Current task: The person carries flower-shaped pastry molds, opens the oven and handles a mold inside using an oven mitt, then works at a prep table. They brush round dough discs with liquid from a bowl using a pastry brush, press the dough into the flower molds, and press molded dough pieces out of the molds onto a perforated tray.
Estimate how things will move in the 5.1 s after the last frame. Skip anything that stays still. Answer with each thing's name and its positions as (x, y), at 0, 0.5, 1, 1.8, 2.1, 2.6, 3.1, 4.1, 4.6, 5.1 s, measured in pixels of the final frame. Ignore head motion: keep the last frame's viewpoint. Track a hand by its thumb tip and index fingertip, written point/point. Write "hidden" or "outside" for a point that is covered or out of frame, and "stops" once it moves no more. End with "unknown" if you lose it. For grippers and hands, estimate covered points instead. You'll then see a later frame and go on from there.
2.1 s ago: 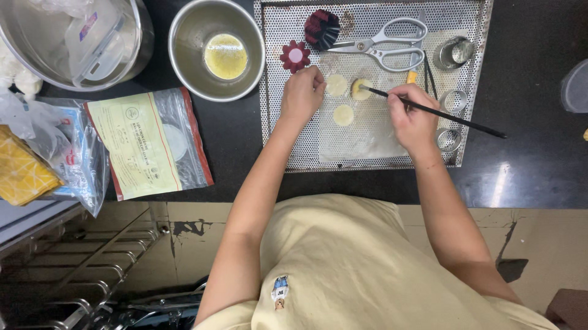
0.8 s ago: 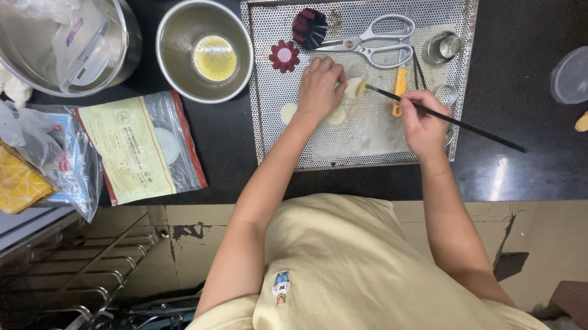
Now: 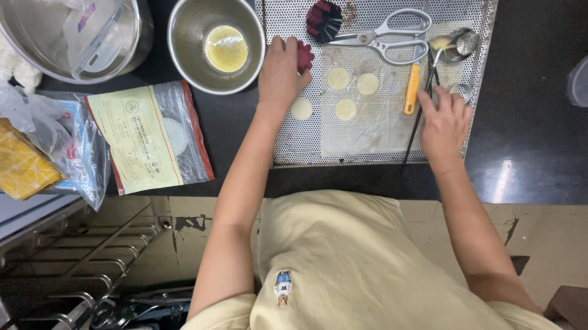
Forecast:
red flower-shaped mold: (302, 57) (316, 133) (315, 132) (334, 121) (342, 114) stops
round dough disc: (367, 84) (365, 85) (335, 121) (347, 141) (346, 127) stops
left hand: (304, 72)/(294, 48) (326, 145)/(317, 118) (311, 149)/(302, 130) (329, 121)/(337, 115) (326, 115)/(344, 109) (330, 117)/(344, 113) (326, 114)/(342, 113) (323, 113)/(343, 109) (324, 115)/(340, 113) (324, 115)/(340, 113)
right hand: (432, 111)/(425, 96) (372, 86)/(379, 79) (348, 122)/(348, 117) (357, 141)/(356, 133) (354, 128)/(357, 116) (358, 124)/(359, 106) (348, 124)/(358, 106) (351, 124)/(359, 108) (349, 126)/(357, 104) (349, 125)/(357, 103)

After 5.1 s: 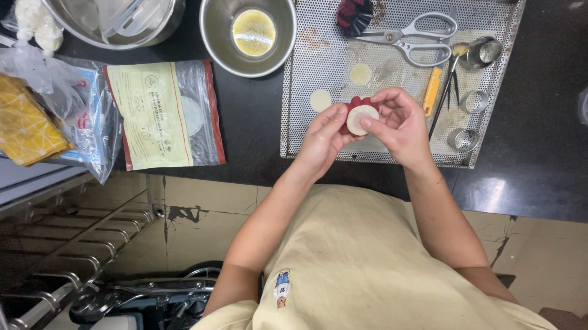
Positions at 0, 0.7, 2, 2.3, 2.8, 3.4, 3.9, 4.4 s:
red flower-shaped mold: (357, 110) (352, 115) (365, 103) (364, 103) (362, 104) (315, 109) (318, 105) (314, 101)
round dough disc: (362, 120) (361, 123) (373, 113) (371, 113) (371, 114) (316, 117) (320, 114) (316, 107)
stack of flower-shaped molds: (355, 16) (355, 16) (355, 16) (355, 16) (355, 16) (355, 17) (356, 19) (370, 8)
left hand: (340, 109)/(355, 109) (338, 110)/(354, 108) (348, 117)/(364, 107) (346, 117)/(363, 107) (348, 119)/(364, 109) (313, 117)/(316, 106) (320, 115)/(320, 105) (295, 105)/(311, 97)
right hand: (365, 121)/(374, 100) (352, 138)/(358, 106) (371, 113)/(384, 83) (367, 113)/(381, 82) (357, 121)/(380, 93) (351, 38)/outside (368, 28)/(377, 16) (386, 92)/(392, 81)

